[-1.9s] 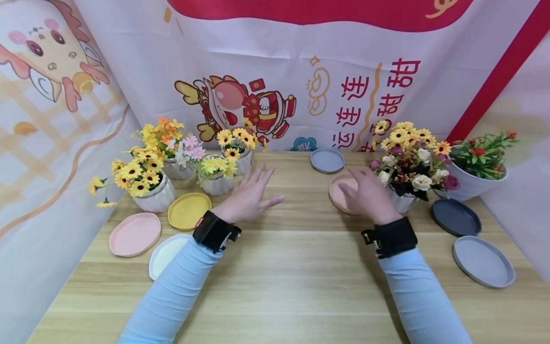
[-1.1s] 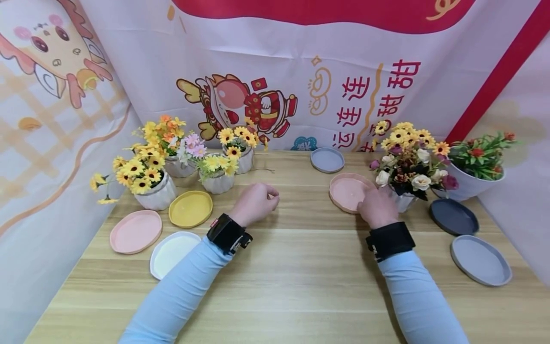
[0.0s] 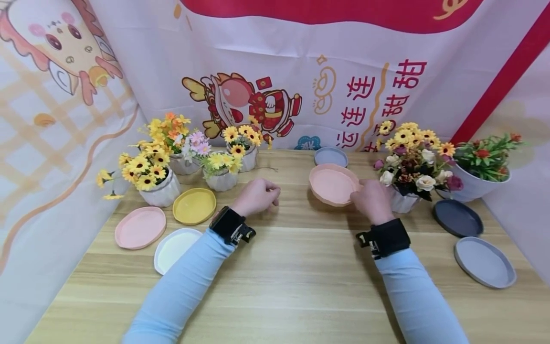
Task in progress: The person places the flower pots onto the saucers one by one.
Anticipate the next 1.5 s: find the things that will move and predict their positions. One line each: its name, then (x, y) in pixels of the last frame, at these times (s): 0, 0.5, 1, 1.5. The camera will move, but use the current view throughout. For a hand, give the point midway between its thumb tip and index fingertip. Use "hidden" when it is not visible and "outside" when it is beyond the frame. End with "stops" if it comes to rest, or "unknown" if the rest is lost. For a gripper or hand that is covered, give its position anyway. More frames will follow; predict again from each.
peach-pink faceted saucer: (333, 184) (305, 179) (298, 181) (299, 184)
left hand: (277, 188) (282, 172) (276, 178) (277, 185)
right hand: (353, 188) (323, 179) (317, 179) (316, 182)

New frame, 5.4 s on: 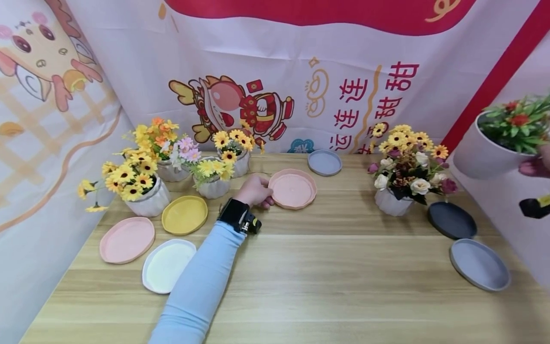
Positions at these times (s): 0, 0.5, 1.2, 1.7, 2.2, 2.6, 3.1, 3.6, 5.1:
white pot with red flowers and green leaves: hidden hidden (369, 110) (296, 159) (286, 169) stops

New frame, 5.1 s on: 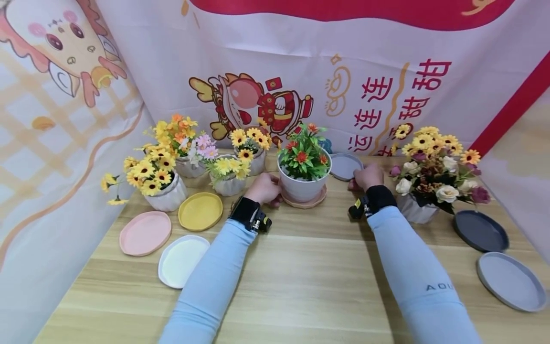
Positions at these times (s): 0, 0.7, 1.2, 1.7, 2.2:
small blue-gray saucer: (345, 167) (357, 189) (359, 196) stops
left hand: (277, 185) (275, 189) (322, 212) (334, 191) (338, 194)
right hand: (354, 170) (368, 190) (367, 197) stops

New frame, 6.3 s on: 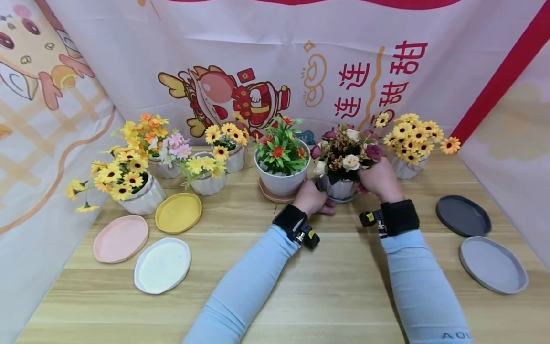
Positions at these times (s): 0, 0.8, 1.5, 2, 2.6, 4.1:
left hand: (325, 188) (323, 186) (326, 190) (325, 189) (324, 186) (357, 223)

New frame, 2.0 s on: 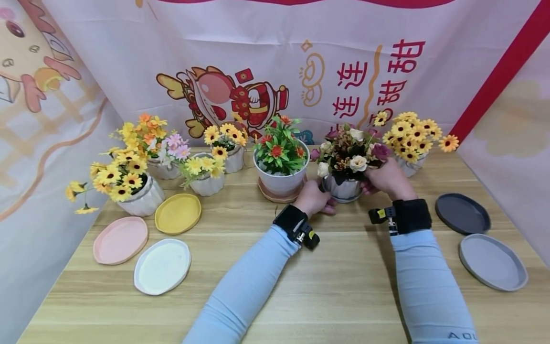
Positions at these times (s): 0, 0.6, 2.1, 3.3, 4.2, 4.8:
dark charcoal saucer: (462, 213) (462, 213) (462, 213) (415, 196) (398, 194) (400, 192)
left hand: (325, 188) (323, 186) (356, 222) (377, 199) (376, 194) (376, 192)

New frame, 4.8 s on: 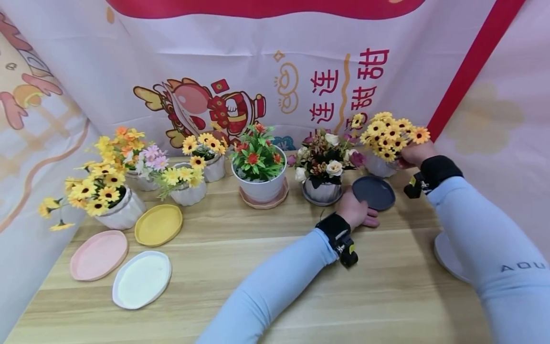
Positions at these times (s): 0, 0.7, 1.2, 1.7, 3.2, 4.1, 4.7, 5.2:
dark charcoal saucer: (374, 193) (375, 195) (375, 199) (367, 202) stops
ribbed white pot with yellow daisies: (386, 145) (392, 158) (385, 170) hidden (375, 177) stops
white faceted saucer: (142, 279) (142, 279) (142, 279) (142, 279) (142, 279) (142, 279) (154, 275) (212, 243)
left hand: (354, 193) (361, 196) (363, 195) (363, 194) (218, 213) (106, 278) (122, 275) (184, 241)
right hand: (400, 152) (399, 159) (389, 169) unknown

